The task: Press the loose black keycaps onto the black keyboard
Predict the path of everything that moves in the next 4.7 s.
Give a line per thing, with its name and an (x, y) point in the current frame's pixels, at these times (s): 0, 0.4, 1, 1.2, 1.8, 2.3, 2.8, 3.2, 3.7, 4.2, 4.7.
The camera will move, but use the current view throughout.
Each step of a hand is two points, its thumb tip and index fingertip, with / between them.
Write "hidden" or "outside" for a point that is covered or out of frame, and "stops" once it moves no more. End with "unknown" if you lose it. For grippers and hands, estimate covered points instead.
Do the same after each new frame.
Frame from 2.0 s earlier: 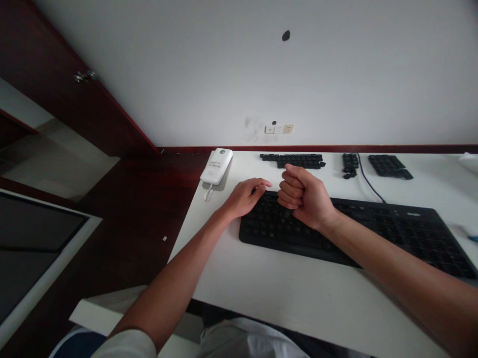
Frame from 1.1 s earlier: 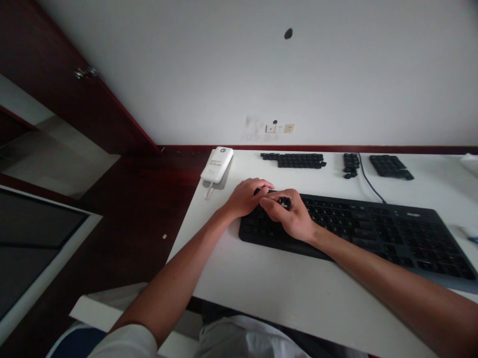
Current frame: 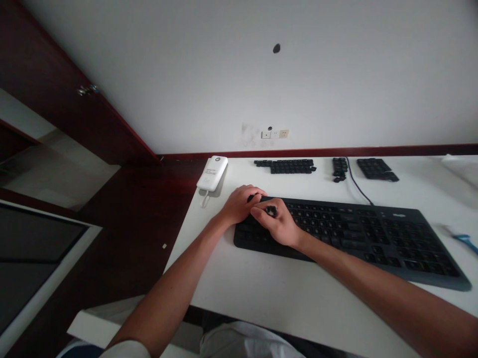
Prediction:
handful of black keycaps: (271, 211) (284, 184) (306, 172) (304, 171) (300, 170) (322, 163) (314, 164) (313, 163) (297, 172) (290, 173) (284, 181)
left hand: (261, 195)/(267, 199) (260, 196)/(264, 198) (269, 223)/(272, 207) (273, 254)/(272, 228) (277, 253)/(272, 224) (275, 253)/(274, 225) (272, 254)/(273, 224) (279, 248)/(275, 217) (258, 166)/(259, 170) (260, 170)/(259, 175) (261, 170)/(260, 175)
right hand: (248, 210)/(269, 222) (261, 187)/(280, 200) (286, 164)/(301, 179) (283, 165)/(297, 180) (281, 166)/(295, 181) (306, 154)/(314, 167) (300, 158)/(305, 173) (299, 158)/(304, 172) (284, 169)/(293, 182) (283, 172)/(279, 166) (282, 182)/(274, 171)

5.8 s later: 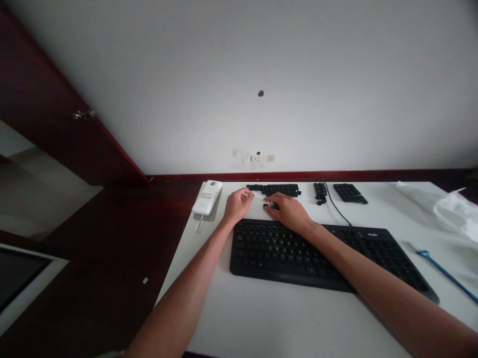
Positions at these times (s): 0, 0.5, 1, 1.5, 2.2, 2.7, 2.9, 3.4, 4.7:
handful of black keycaps: (275, 206) (275, 206) (274, 228) (269, 237) (270, 233) (267, 238) (265, 241) (273, 226) (274, 228)
right hand: (267, 206)/(264, 201) (271, 209)/(268, 207) (275, 240)/(270, 238) (273, 244)/(272, 242) (273, 241)/(272, 240) (273, 243)/(272, 241) (273, 244)/(272, 242) (263, 236)/(270, 234) (253, 227)/(272, 244)

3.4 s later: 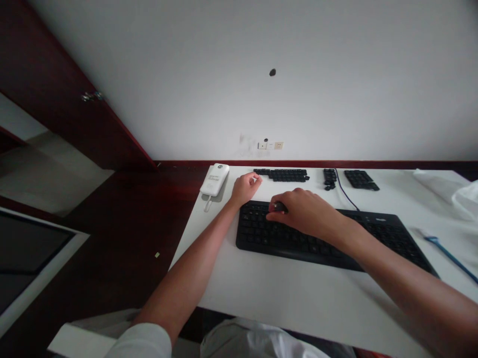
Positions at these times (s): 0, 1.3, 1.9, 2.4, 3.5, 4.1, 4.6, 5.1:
handful of black keycaps: (280, 207) (281, 207) (283, 209) (285, 211) (294, 216) (287, 224) stops
right hand: (270, 215)/(276, 214) (260, 206)/(279, 222) (262, 207)/(280, 222) (265, 209)/(283, 224) (277, 217)/(283, 226) (275, 224)/(274, 229) stops

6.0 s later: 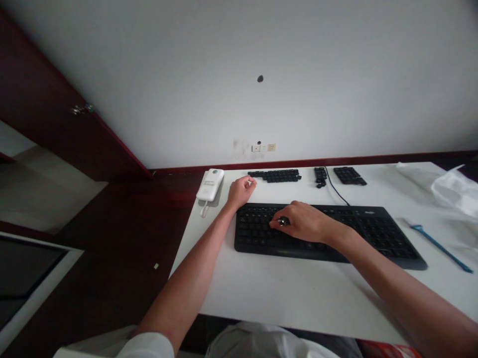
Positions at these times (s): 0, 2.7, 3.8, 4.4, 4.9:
handful of black keycaps: (284, 221) (299, 165) (276, 182) (281, 178) (281, 179)
right hand: (273, 224)/(271, 228) (272, 168)/(271, 170) (277, 184)/(270, 183) (279, 181)/(275, 180) (278, 182)/(277, 183)

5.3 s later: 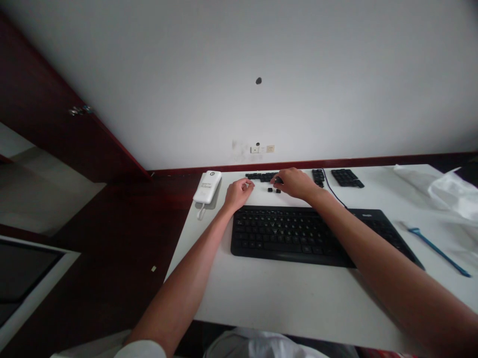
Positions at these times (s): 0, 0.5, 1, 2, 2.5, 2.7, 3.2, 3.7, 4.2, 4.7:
handful of black keycaps: (279, 180) (275, 185) (277, 185) (277, 197) (269, 217) (269, 217) (289, 225) (288, 231) stops
right hand: (276, 185)/(272, 184) (272, 189)/(269, 188) (273, 191)/(270, 190) (279, 212)/(274, 209) (281, 229)/(277, 229) (279, 229)/(275, 227) (280, 231)/(274, 228) stops

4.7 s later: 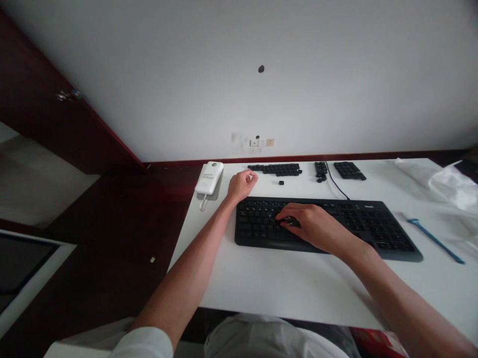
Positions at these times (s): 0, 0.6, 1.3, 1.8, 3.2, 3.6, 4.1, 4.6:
handful of black keycaps: (291, 221) (291, 221) (296, 208) (301, 196) (288, 203) (289, 203) (288, 205) (306, 197)
right hand: (285, 222)/(276, 221) (285, 222)/(276, 221) (296, 181)/(317, 202) (278, 191)/(294, 209) (269, 197)/(283, 217) (270, 198)/(285, 217) (270, 200)/(285, 217) (283, 192)/(298, 210)

